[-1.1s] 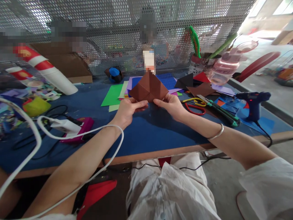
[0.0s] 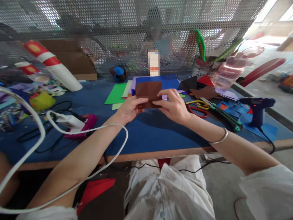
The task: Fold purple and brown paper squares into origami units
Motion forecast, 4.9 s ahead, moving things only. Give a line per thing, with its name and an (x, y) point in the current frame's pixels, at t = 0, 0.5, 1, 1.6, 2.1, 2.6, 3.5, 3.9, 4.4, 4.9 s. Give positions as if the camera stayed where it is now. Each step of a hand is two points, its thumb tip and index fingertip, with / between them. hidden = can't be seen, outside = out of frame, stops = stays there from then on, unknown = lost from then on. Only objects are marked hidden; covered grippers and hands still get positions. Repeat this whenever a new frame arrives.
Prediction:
brown paper origami unit: (149, 94) (153, 94) (154, 93) (156, 94) (155, 95) (154, 94) (157, 95) (158, 93) (156, 96) (157, 96)
left hand: (150, 100)/(149, 98) (154, 104)/(152, 98) (157, 106)/(154, 100) (159, 103)/(158, 104) (161, 109)/(159, 109) (160, 108)/(158, 109) (158, 113)/(156, 117) (146, 90)/(147, 94) (150, 100)/(144, 101) (149, 100)/(148, 99)
right hand: (159, 104)/(153, 103) (154, 105)/(158, 105) (156, 100)/(164, 89) (155, 101)/(158, 98) (155, 102)/(157, 98) (156, 102)/(155, 100) (156, 101)/(157, 104) (158, 97)/(159, 101) (155, 103)/(159, 106) (155, 103)/(160, 106)

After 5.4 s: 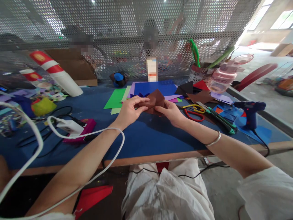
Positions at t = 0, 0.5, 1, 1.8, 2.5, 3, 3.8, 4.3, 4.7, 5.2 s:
brown paper origami unit: (154, 101) (154, 102) (154, 109) (153, 105) (154, 103) (150, 107) (145, 106) (145, 108) (147, 109) (148, 107)
left hand: (148, 107)/(150, 100) (146, 105)/(150, 107) (147, 109)/(153, 106) (155, 109)/(150, 116) (158, 109)/(153, 118) (155, 109)/(153, 106) (149, 105)/(147, 103) (149, 108)/(149, 106) (152, 112)/(150, 107) (156, 109)/(154, 106)
right hand: (153, 108)/(155, 106) (154, 111)/(151, 106) (154, 114)/(147, 110) (156, 108)/(155, 110) (156, 104)/(157, 105) (155, 108)/(158, 111) (154, 108)/(152, 102) (150, 114)/(148, 112) (152, 110)/(152, 114) (153, 109)/(152, 110)

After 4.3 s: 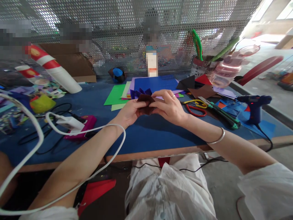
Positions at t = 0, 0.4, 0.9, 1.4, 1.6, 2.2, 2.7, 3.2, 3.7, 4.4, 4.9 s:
brown paper origami unit: (146, 103) (148, 104) (149, 103) (150, 102) (150, 103) (153, 102) (152, 103) (153, 101) (152, 103) stops
left hand: (149, 104)/(149, 102) (153, 107)/(151, 103) (157, 104)/(155, 101) (155, 100)/(154, 100) (154, 104)/(154, 103) (156, 105)/(156, 103) (157, 105)/(155, 105) (153, 105)/(150, 114) (153, 105)/(153, 110) (151, 106)/(154, 107) (150, 103)/(150, 107)
right hand: (151, 109)/(149, 107) (153, 106)/(154, 110) (154, 104)/(153, 106) (154, 102)/(156, 92) (153, 105)/(152, 104) (156, 103)/(161, 107) (156, 103)/(161, 107) (155, 103)/(162, 106) (153, 106)/(158, 108) (156, 108)/(158, 110) (157, 109)/(156, 107)

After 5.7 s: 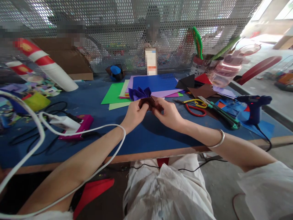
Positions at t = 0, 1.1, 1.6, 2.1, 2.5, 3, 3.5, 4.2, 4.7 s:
brown paper origami unit: (149, 103) (152, 97) (150, 98) (150, 103) (164, 82) (159, 94) stops
brown paper square: hidden hidden hidden hidden (161, 100) (159, 100) (152, 101) (148, 98) (160, 84)
left hand: (148, 104)/(149, 109) (147, 100)/(147, 109) (152, 101)/(148, 107) (151, 106)/(147, 113) (149, 100)/(147, 108) (149, 101)/(148, 108) (152, 99)/(149, 98) (145, 98)/(145, 95) (148, 98)/(148, 102)
right hand: (155, 110)/(156, 110) (156, 102)/(158, 104) (154, 103)/(157, 105) (153, 111)/(155, 109) (165, 90)/(166, 91) (164, 105)/(158, 97) (156, 102)/(151, 104) (157, 99)/(157, 93) (166, 90)/(166, 94)

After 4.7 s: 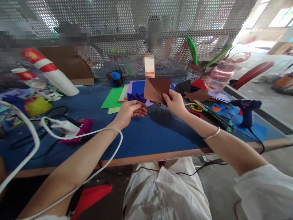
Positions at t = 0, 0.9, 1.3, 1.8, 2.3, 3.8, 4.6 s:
brown paper square: (157, 90) (153, 95) (154, 94) (141, 102) (140, 100) (151, 128) (147, 121)
left hand: (146, 102)/(145, 107) (147, 105)/(143, 110) (140, 98)/(137, 103) (144, 100)/(140, 98) (141, 97)/(138, 97) (144, 138)/(147, 136) (137, 132)/(144, 128)
right hand: (163, 95)/(163, 99) (160, 97)/(165, 101) (162, 96)/(166, 100) (150, 110)/(153, 111) (152, 108)/(152, 109) (162, 134)/(158, 134) (150, 122)/(154, 124)

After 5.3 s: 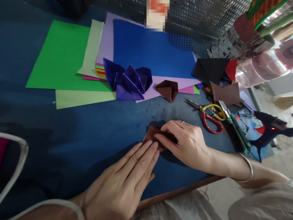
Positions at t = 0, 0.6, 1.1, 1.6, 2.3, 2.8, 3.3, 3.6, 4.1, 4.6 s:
brown paper square: (154, 137) (154, 137) (155, 138) (155, 138) (153, 144) (151, 146) (152, 141) (153, 139) (157, 138) (157, 138)
left hand: (150, 171)/(159, 153) (150, 172)/(160, 154) (153, 171)/(160, 152) (153, 171)/(160, 153) (155, 196)/(155, 169) (148, 208)/(154, 174) (168, 206)/(165, 161) (169, 205)/(163, 159) (166, 196)/(162, 157) (162, 192)/(162, 158)
right hand: (157, 134)/(163, 135) (157, 133)/(162, 127) (158, 131)/(161, 127) (158, 132)/(158, 129) (159, 133)/(155, 131) (159, 134)/(155, 132) (159, 133)/(154, 129) (158, 132)/(156, 125) (158, 141)/(163, 121) (163, 142)/(168, 114)

